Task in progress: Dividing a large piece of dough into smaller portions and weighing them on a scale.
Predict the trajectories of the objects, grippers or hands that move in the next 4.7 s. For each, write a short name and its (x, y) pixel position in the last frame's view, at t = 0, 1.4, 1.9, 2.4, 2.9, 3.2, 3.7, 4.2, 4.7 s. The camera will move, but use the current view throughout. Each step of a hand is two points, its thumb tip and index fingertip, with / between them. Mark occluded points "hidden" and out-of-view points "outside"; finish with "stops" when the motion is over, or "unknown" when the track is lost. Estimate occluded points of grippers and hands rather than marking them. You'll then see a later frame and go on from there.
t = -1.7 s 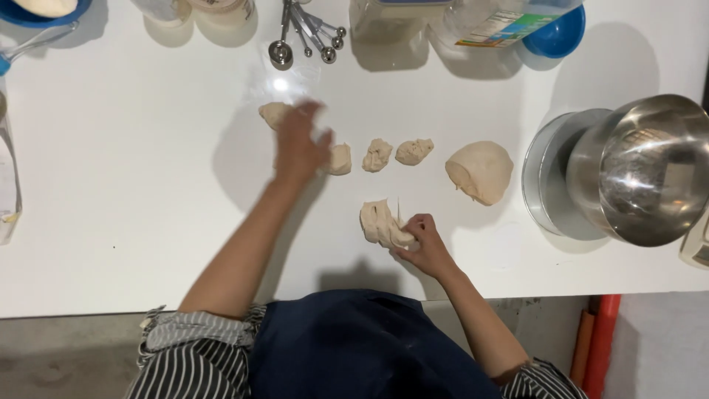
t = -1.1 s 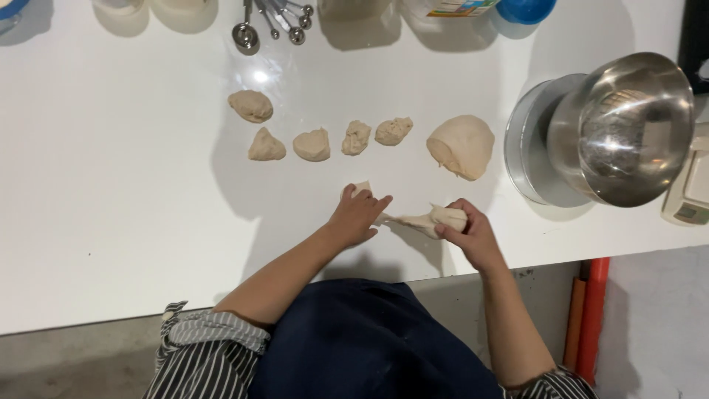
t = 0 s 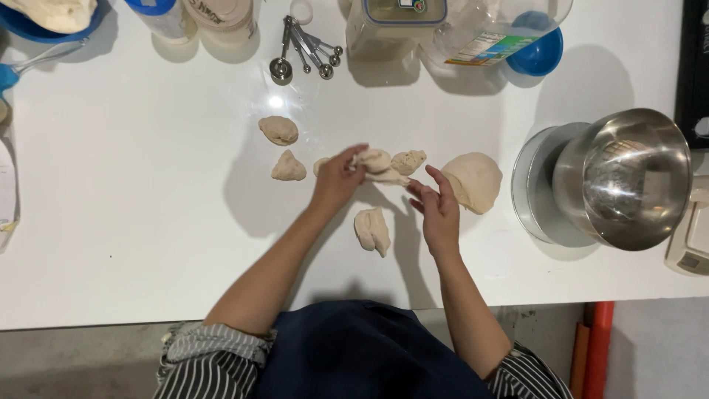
small dough piece: (378, 165) (311, 107) stops
small dough piece: (372, 231) (374, 228) (359, 227) (360, 215) (377, 83) (368, 97) (365, 104) (362, 111) (362, 111)
small dough piece: hidden (390, 219) (435, 197) (417, 92) (403, 89) (401, 97) (417, 73) (427, 95) (435, 114)
left hand: (363, 168)/(366, 145) (366, 241)/(366, 194) (358, 242)/(369, 218) (355, 221)/(357, 209) (371, 110)/(365, 82) (359, 106)/(356, 96) (380, 102)/(389, 67) (415, 127)/(421, 94) (439, 130)/(429, 89)
right hand: (425, 187)/(429, 165) (389, 232)/(387, 214) (431, 208)/(435, 187) (416, 88)/(418, 91) (417, 101)/(413, 93) (414, 109)/(408, 104) (428, 82)/(427, 74) (446, 102)/(446, 84) (508, 190)/(507, 183)

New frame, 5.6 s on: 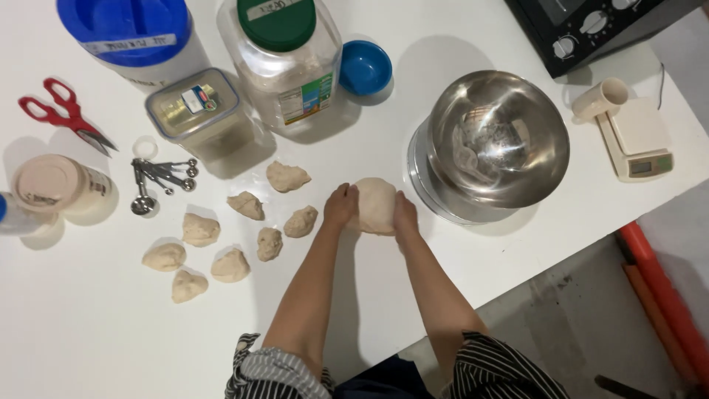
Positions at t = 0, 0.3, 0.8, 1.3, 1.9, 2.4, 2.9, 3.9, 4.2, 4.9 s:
large dough lump: (373, 206) (371, 221) (352, 280) (358, 302) (367, 314) (351, 293) (348, 295) (350, 293) (349, 300) (361, 318)
left hand: (353, 186)/(348, 184) (336, 205)/(347, 209) (329, 303)/(319, 293) (351, 292)/(340, 289) (359, 317)/(348, 296) (333, 289)/(329, 273) (350, 326)/(333, 296) (309, 284)/(300, 265) (340, 301)/(327, 277) (346, 347)/(337, 322)
right hand: (399, 190)/(393, 195) (402, 192)/(385, 202) (397, 266)/(393, 263) (360, 272)/(360, 275) (374, 307)/(361, 291) (357, 270)/(347, 261) (382, 303)/(363, 283) (361, 253)/(355, 247) (361, 296)/(346, 277) (389, 306)/(375, 292)

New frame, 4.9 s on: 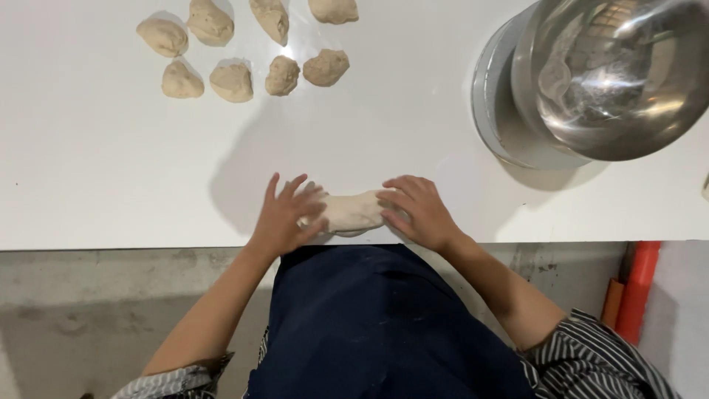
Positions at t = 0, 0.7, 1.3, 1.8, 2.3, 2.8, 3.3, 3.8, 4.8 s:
large dough lump: (352, 212) (348, 182) (342, 160) (337, 182) (338, 194) (357, 184) (348, 181) (351, 184) (320, 186)
white plastic dough scraper: hidden hidden hidden hidden hidden hidden (447, 173) (451, 167) (343, 172)
left hand: (324, 231)/(326, 204) (333, 195)/(347, 161) (331, 161)/(340, 124) (318, 238)/(327, 194) (312, 219)/(318, 177) (324, 206)/(327, 152) (304, 204)/(303, 183) (318, 167)/(309, 146) (336, 177)/(334, 169)
right hand: (385, 215)/(379, 194) (388, 195)/(367, 165) (352, 165)/(344, 131) (358, 230)/(344, 198) (352, 213)/(351, 179) (385, 193)/(391, 153) (432, 199)/(466, 154) (441, 189)/(455, 172) (341, 165)/(350, 171)

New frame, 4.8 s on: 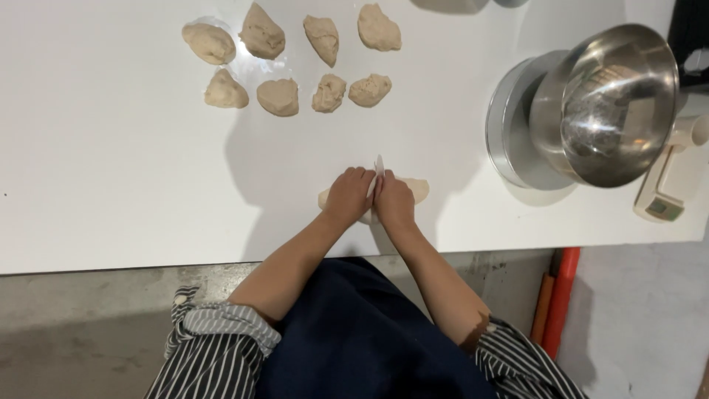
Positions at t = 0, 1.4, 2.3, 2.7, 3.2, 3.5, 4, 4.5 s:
large dough lump: (371, 196) (397, 207) (388, 206) (396, 206) (394, 207) (399, 213) stops
white plastic dough scraper: (378, 183) (417, 179) (383, 177) (410, 178) (391, 183) (450, 194) (462, 190) (406, 185)
small dough piece: hidden hidden hidden hidden hidden hidden (416, 146) (393, 149)
left hand: (373, 188)/(372, 180) (382, 169)/(376, 145) (381, 177)/(375, 176) (383, 183)/(374, 162) (390, 192)/(375, 185) (406, 213)/(407, 198) (424, 159)/(425, 143) (390, 155)/(384, 121)
right hand: (378, 176)/(383, 182) (419, 175)/(419, 187) (383, 172)/(385, 180) (412, 174)/(413, 181) (394, 185)/(397, 193) (461, 184)/(456, 196) (470, 183)/(462, 195) (408, 188)/(410, 192)

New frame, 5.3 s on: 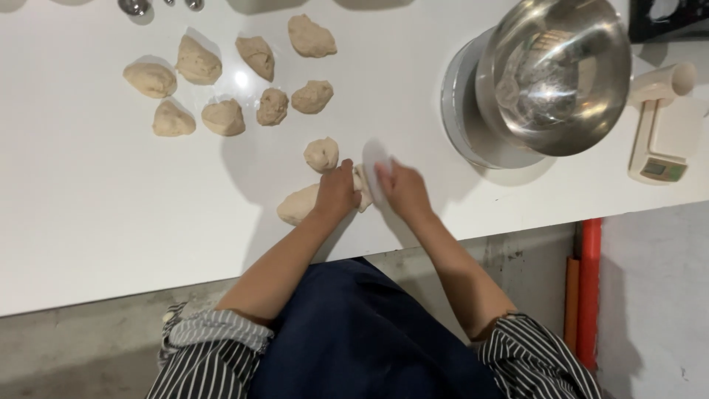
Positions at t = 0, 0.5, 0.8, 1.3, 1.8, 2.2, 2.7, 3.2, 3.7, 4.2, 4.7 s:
white plastic dough scraper: (374, 167) (359, 178) (398, 175) (397, 169) (372, 163) (376, 140) (385, 214) (431, 185) (416, 186) hidden hidden
small dough piece: hidden (352, 185) (326, 165) (277, 130) (276, 139) (268, 146) stops
small dough piece: hidden hidden hidden hidden hidden hidden hidden hidden (352, 191) (235, 167) (224, 147)
small dough piece: (367, 174) (367, 174) (367, 174) (367, 174) (367, 174) (362, 165) (382, 185) (380, 183) (372, 183) (356, 170) (348, 148)
left hand: (357, 193)/(350, 169) (357, 194)/(352, 171) (332, 175)/(318, 141) (283, 143)/(263, 105) (280, 148)/(275, 133) (334, 159)/(333, 145) (364, 190)/(368, 176) (373, 196)/(367, 166) (357, 180)/(346, 173) (248, 175)/(232, 163) (216, 149)/(216, 137)
right hand: (382, 165)/(388, 168) (361, 179)/(366, 185) (402, 166)/(406, 179) (404, 157)/(407, 169) (370, 166)/(374, 174) (375, 145)/(380, 152) (388, 214)/(393, 215) (435, 176)/(437, 188) (416, 182)/(437, 169) (355, 180)/(352, 165) (344, 165)/(345, 131)

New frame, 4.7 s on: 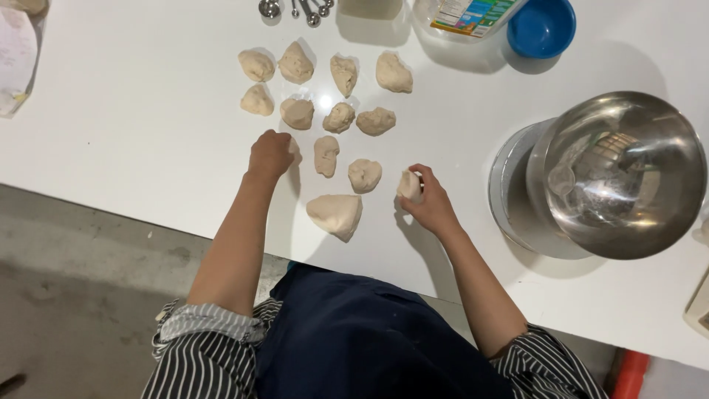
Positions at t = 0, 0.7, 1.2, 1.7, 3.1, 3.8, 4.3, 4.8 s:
small dough piece: (364, 175) (364, 175) (364, 175) (368, 176) (398, 184) (397, 191) (389, 178) (389, 178)
small dough piece: (408, 185) (355, 197) (256, 143) (244, 145) (263, 155) (263, 155) (263, 155) (272, 148)
tiny dough scrap: hidden hidden hidden hidden (426, 199) (421, 182) (306, 171) hidden
left hand: (285, 152)/(288, 140) (354, 201)/(357, 193) (257, 170)/(257, 145) (241, 160)/(231, 117) (398, 195)/(400, 173) (383, 213)/(389, 201) (313, 178)/(308, 165) (279, 177)/(264, 133)
right hand: (401, 200)/(411, 169) (378, 202)/(378, 180) (396, 210)/(392, 202) (351, 192)/(363, 167) (431, 201)/(432, 198) (440, 192)/(431, 178) (355, 168)/(357, 164) (435, 210)/(439, 204)

